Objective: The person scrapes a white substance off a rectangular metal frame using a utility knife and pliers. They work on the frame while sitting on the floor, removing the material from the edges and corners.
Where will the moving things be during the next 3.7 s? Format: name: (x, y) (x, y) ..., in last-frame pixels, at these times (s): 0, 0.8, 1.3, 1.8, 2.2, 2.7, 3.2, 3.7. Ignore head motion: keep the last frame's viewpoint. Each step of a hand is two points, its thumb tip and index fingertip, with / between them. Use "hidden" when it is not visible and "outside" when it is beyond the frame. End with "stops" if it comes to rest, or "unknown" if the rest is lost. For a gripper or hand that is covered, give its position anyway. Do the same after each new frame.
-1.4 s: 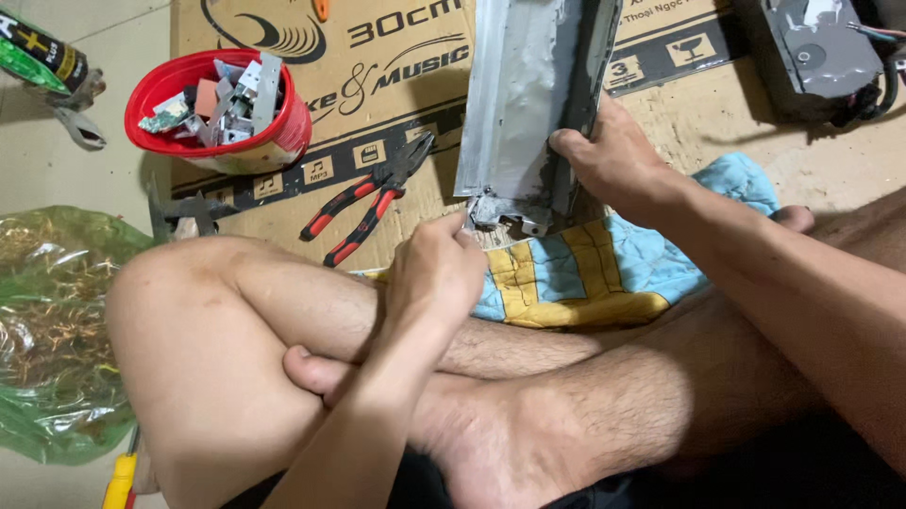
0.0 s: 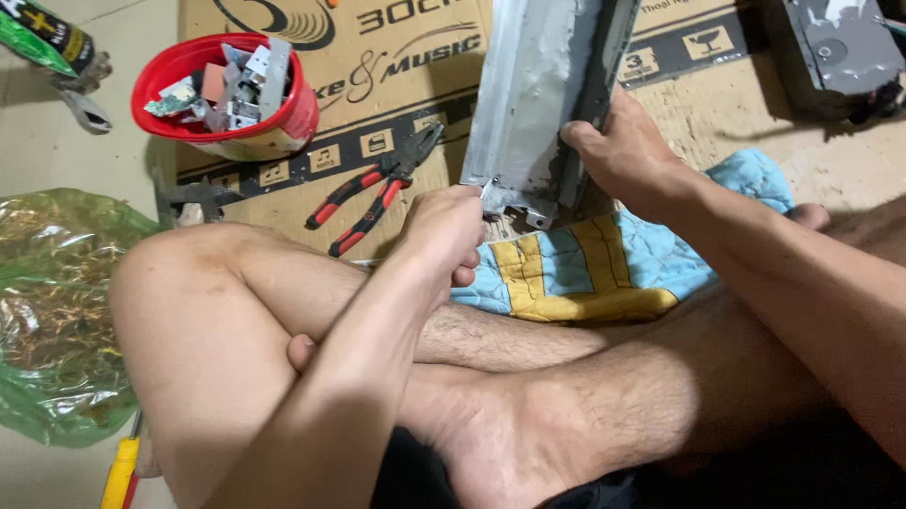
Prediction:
long gray metal frame: (549, 93) (543, 97) (549, 93) (549, 90) (558, 90) (557, 92) (554, 89) (559, 78)
yellow utility knife: (481, 195) hidden hidden hidden (456, 272) hidden hidden hidden
left hand: (464, 230)/(480, 190) (491, 228)/(491, 248) (491, 222)/(489, 237) (504, 217)/(501, 225) (513, 218)/(502, 217) (495, 246)/(493, 247) (478, 255)/(490, 231) (478, 265)/(499, 254)

